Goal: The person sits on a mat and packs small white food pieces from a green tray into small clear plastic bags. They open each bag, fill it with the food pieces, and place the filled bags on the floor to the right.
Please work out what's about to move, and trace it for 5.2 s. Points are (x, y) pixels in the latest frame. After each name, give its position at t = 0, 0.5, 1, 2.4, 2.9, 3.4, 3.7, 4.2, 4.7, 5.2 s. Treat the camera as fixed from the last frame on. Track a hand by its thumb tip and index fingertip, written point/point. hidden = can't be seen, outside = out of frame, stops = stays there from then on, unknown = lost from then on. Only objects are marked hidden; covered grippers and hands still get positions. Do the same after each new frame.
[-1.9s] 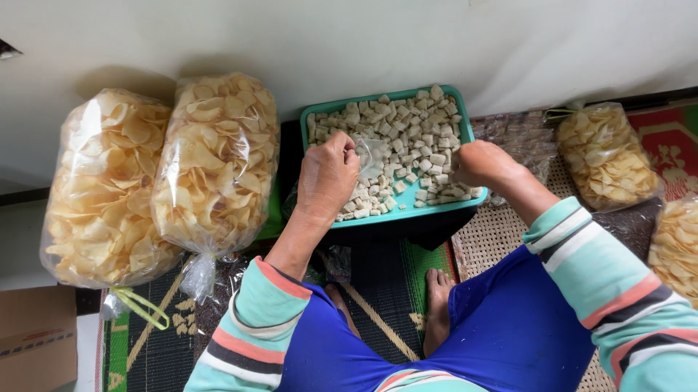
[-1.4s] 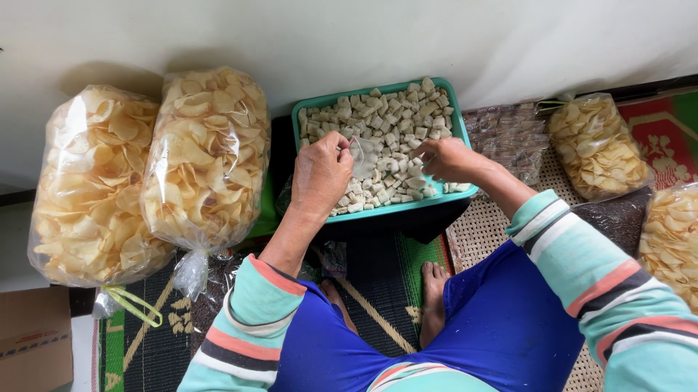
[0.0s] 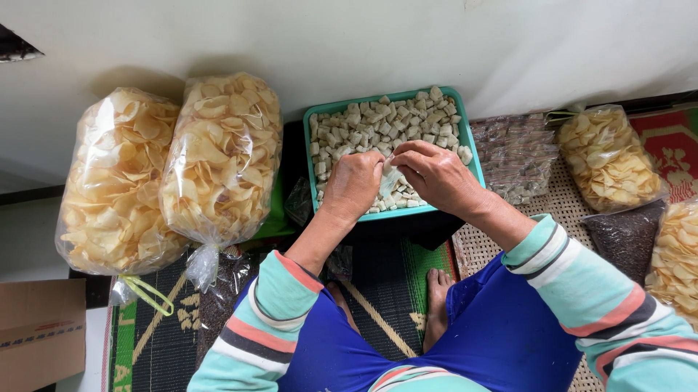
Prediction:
right hand: (401, 166)/(395, 163) (420, 156)/(409, 148) (413, 200)/(419, 194) (405, 202)/(407, 198) (409, 164)/(404, 153) (400, 168)/(393, 168) (394, 176)/(391, 172) (407, 181)/(399, 175) (420, 193)/(423, 187) (408, 201)/(411, 194)

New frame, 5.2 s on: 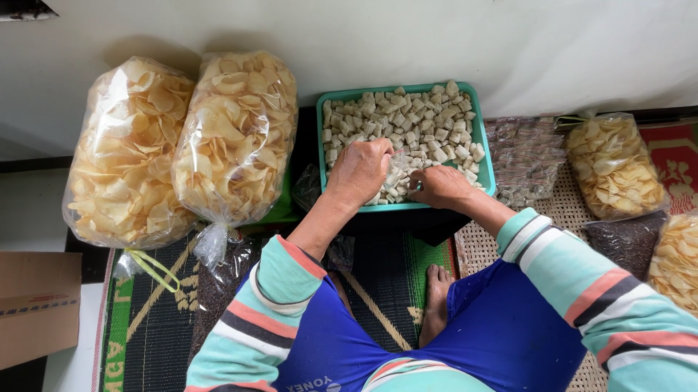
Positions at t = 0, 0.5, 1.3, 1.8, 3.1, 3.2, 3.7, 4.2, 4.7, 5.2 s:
left hand: (386, 157)/(388, 159) (383, 159)/(389, 162) (388, 164)/(390, 166) (388, 163)/(391, 165) (389, 162)/(392, 162) (390, 160)/(393, 161) (390, 159)/(394, 159) (416, 163)/(406, 149) (405, 164)/(405, 156) (407, 150)/(407, 147)
right hand: (413, 195)/(416, 188) (422, 156)/(420, 142) (405, 171)/(404, 169) (409, 177)/(402, 178) (403, 173)/(403, 162) (401, 174)/(402, 165) (405, 176)/(398, 168) (408, 162)/(411, 154) (408, 160)/(417, 156) (410, 152)/(413, 151)

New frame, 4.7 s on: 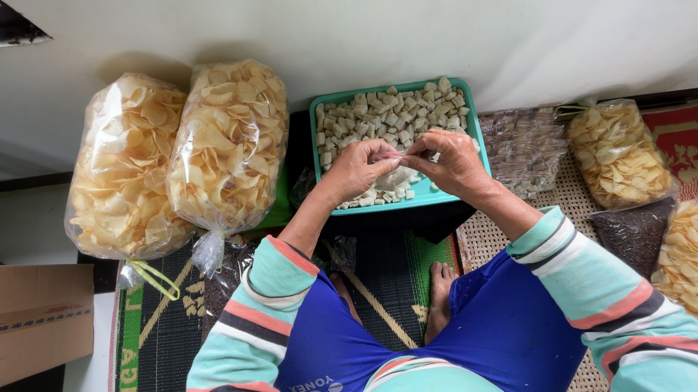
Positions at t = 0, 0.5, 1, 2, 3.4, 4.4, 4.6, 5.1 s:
small clear zip bag: (393, 172) (396, 169) (394, 152) (504, 184) hidden hidden hidden hidden
left hand: (398, 163)/(399, 154) (400, 149)/(400, 146) (394, 132)/(396, 131) (416, 152)/(419, 134) (301, 124)/(312, 124) (308, 191)/(307, 196) (309, 190)/(309, 197) (348, 176)/(344, 180)
right hand: (402, 159)/(410, 154) (403, 150)/(406, 150) (432, 137)/(435, 143) (517, 188)/(516, 187) (507, 121)/(508, 110) (419, 178)/(420, 173) (422, 182)/(420, 174) (414, 159)/(413, 153)

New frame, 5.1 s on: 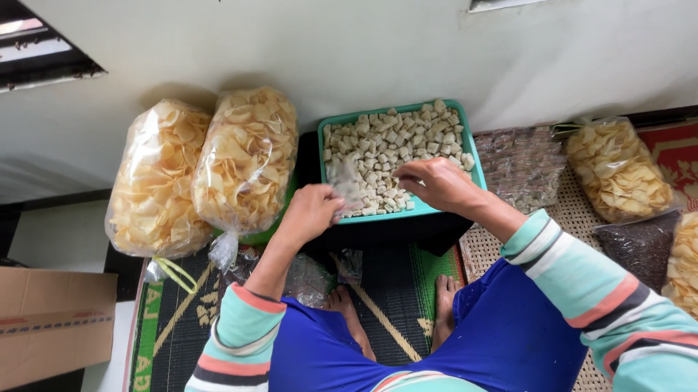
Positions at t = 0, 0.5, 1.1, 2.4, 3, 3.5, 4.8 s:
small clear zip bag: (345, 185) (373, 157) (386, 147) (380, 198) (383, 198) (386, 188) (384, 173)
left hand: (341, 201)/(338, 205) (381, 164)/(381, 176) (378, 156)/(387, 170) (386, 176)/(389, 181) (392, 178)/(390, 179) (388, 172)/(391, 171) (390, 170)/(382, 161)
right hand: (401, 185)/(400, 179) (387, 185)/(387, 175) (386, 174)/(386, 170) (391, 184)/(393, 183) (395, 172)/(396, 175) (397, 165)/(394, 166) (396, 167)/(393, 165)

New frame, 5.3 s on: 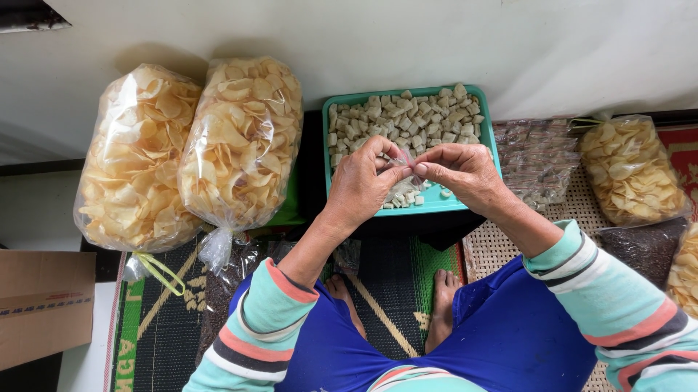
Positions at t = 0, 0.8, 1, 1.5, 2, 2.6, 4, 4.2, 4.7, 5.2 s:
small clear zip bag: (402, 172) (402, 172) (404, 171) (412, 160) (412, 165) (412, 171) (404, 161) (405, 165) (394, 174) (400, 180)
left hand: (411, 169)/(402, 159) (410, 169)/(402, 159) (411, 169)/(402, 160) (407, 159)/(396, 159) (414, 162)/(412, 163) (406, 164)/(410, 166) (387, 159)/(396, 148) (395, 161)/(402, 153) (384, 164)/(386, 183) (392, 171)/(390, 178)
right hand: (416, 167)/(413, 164) (416, 167)/(413, 163) (416, 164)/(413, 163) (422, 157)/(421, 160) (415, 168)/(416, 167) (416, 166)/(417, 167) (413, 164)/(418, 163) (412, 169)/(411, 162) (402, 189)/(400, 181) (414, 185)/(405, 179)

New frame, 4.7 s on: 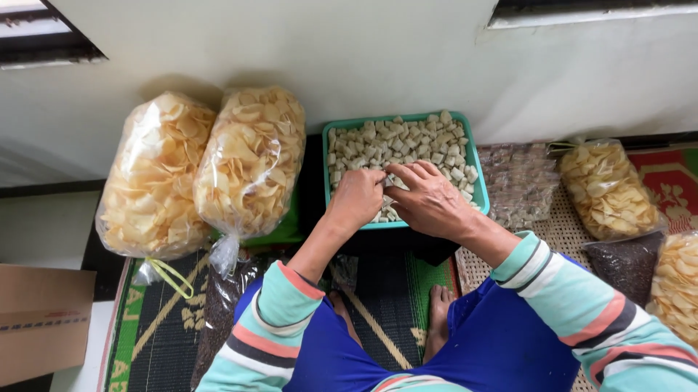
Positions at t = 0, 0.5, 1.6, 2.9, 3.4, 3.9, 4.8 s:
left hand: (378, 178)/(380, 196) (386, 185)/(385, 192) (381, 174)/(381, 183) (388, 177)/(391, 180) (392, 174)/(391, 182) (389, 175)/(391, 179) (381, 168)/(386, 171)
right hand: (395, 200)/(393, 193) (406, 197)/(398, 191) (418, 177)/(415, 163) (407, 189)/(398, 167) (406, 185)/(400, 173) (406, 184)/(406, 173) (418, 179)/(406, 173)

